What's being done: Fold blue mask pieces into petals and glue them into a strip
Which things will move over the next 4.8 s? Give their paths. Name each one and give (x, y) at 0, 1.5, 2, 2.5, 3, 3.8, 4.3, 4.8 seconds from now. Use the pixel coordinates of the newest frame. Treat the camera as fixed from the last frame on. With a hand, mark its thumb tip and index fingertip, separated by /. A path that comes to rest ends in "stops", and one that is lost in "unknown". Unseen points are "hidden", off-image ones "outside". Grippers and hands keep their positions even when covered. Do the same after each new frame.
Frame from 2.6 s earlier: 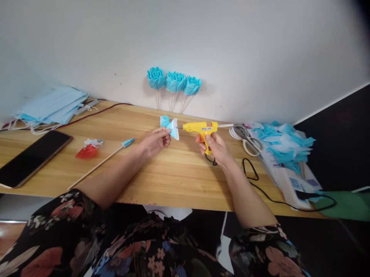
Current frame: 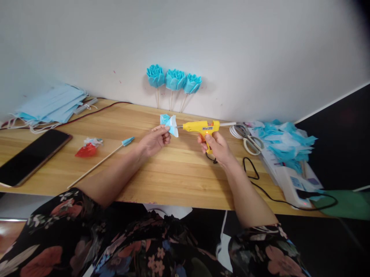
yellow hot glue gun: (205, 129) (205, 128) (205, 128) (208, 127) (207, 127) (213, 129) (218, 130) (210, 134)
right hand: (205, 134)/(200, 135) (204, 134)/(202, 136) (204, 134)/(202, 134) (207, 132)/(204, 133) (208, 132)/(202, 135) (213, 132)/(208, 137) (216, 128)/(217, 137) (218, 127)/(212, 137)

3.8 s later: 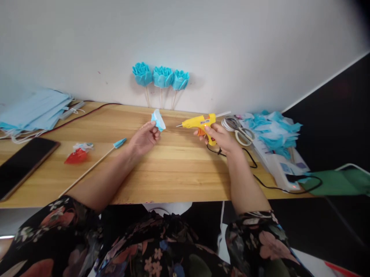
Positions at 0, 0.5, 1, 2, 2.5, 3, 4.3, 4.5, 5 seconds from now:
blue and white mask petal piece: (158, 121) (162, 122) (164, 124) (166, 125) (166, 125) (168, 127) (169, 127) stops
left hand: (159, 120)/(152, 127) (162, 123)/(155, 129) (164, 125)/(156, 130) (165, 127)/(157, 131) (166, 127)/(158, 131) (168, 128)/(159, 133) (170, 130)/(163, 134) (170, 130)/(163, 135) (171, 132)/(164, 137)
right hand: (204, 127)/(200, 132) (207, 123)/(210, 131) (210, 122)/(205, 132) (204, 143)/(208, 136) (201, 136)/(211, 124) (177, 123)/(171, 124) (169, 134)/(168, 120) stops

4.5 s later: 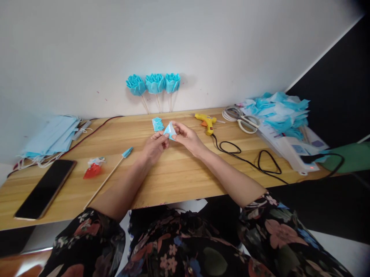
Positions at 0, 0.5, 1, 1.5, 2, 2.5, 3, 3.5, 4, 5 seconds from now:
blue and white mask petal piece: (170, 131) (171, 132) (171, 133) (170, 132) (174, 135) (176, 138) stops
left hand: (171, 133)/(165, 138) (172, 135)/(167, 140) (171, 135)/(166, 140) (170, 134)/(164, 139) (174, 137)/(169, 140) (177, 139)/(173, 142) (174, 136)/(172, 139) stops
right hand: (171, 136)/(168, 123) (172, 136)/(169, 123) (174, 134)/(169, 123) (179, 125)/(175, 120) (175, 129)/(172, 120) (174, 136)/(170, 124) (174, 134)/(170, 122) (175, 130)/(172, 121) stops

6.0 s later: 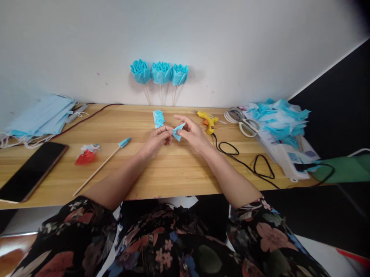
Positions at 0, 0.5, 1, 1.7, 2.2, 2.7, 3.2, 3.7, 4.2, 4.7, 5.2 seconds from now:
left hand: (174, 132)/(173, 134) (173, 128)/(171, 133) (172, 129)/(168, 133) (173, 129)/(169, 134) (171, 128)/(169, 133) (172, 127)/(168, 132) (173, 128)/(170, 132) (172, 127)/(171, 131) (169, 127)/(166, 130) stops
right hand: (177, 132)/(172, 118) (176, 131)/(172, 116) (177, 133)/(172, 116) (180, 124)/(176, 114) (180, 125)/(176, 113) (177, 125)/(175, 113) (176, 130)/(175, 113) (175, 133)/(173, 114) stops

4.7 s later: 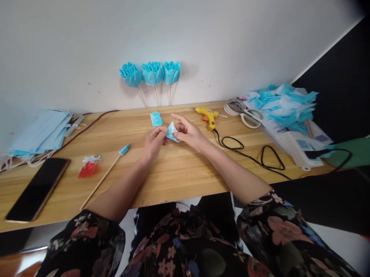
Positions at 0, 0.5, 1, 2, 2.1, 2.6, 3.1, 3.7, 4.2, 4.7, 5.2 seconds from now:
blue and white mask petal piece: (172, 132) (171, 133) (172, 132) (171, 131) (171, 131) (176, 138) (177, 138) (177, 137) (173, 138) (177, 141) (168, 129)
left hand: (169, 128)/(167, 134) (169, 129)/(166, 133) (169, 128)/(165, 133) (169, 128)/(167, 135) (169, 128)/(166, 134) (177, 132)/(172, 139) (173, 129)/(172, 139) (175, 134)/(172, 138) (170, 128)/(171, 136) (177, 136)/(172, 139) (165, 124)/(161, 131)
right hand: (172, 136)/(169, 115) (171, 135)/(167, 116) (178, 121)/(172, 115) (174, 133)/(169, 119) (174, 132)/(170, 120) (175, 128)/(170, 117) (177, 127)/(171, 116) (177, 126)/(172, 116) (176, 127)/(171, 117) (174, 128)/(168, 119) (176, 130)/(171, 123)

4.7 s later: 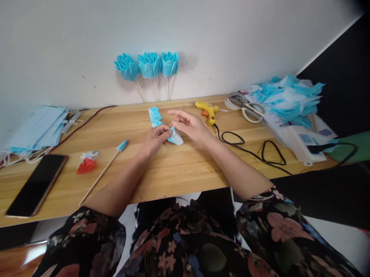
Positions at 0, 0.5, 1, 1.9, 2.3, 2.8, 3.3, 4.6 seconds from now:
blue and white mask petal piece: (175, 136) (166, 124) (164, 124) (166, 124) (167, 124) stops
left hand: (175, 131)/(170, 134) (162, 119)/(159, 126) (165, 121)/(161, 125) (168, 122)/(165, 126) (169, 123)/(166, 126) (169, 125)/(164, 122) (171, 127)/(164, 119) (170, 127)/(165, 131)
right hand: (172, 123)/(166, 113) (174, 125)/(168, 118) (170, 130)/(170, 131) (173, 126)/(172, 127) (174, 126)/(173, 127) (175, 120)/(174, 115) (171, 128)/(167, 111) (175, 120)/(170, 109)

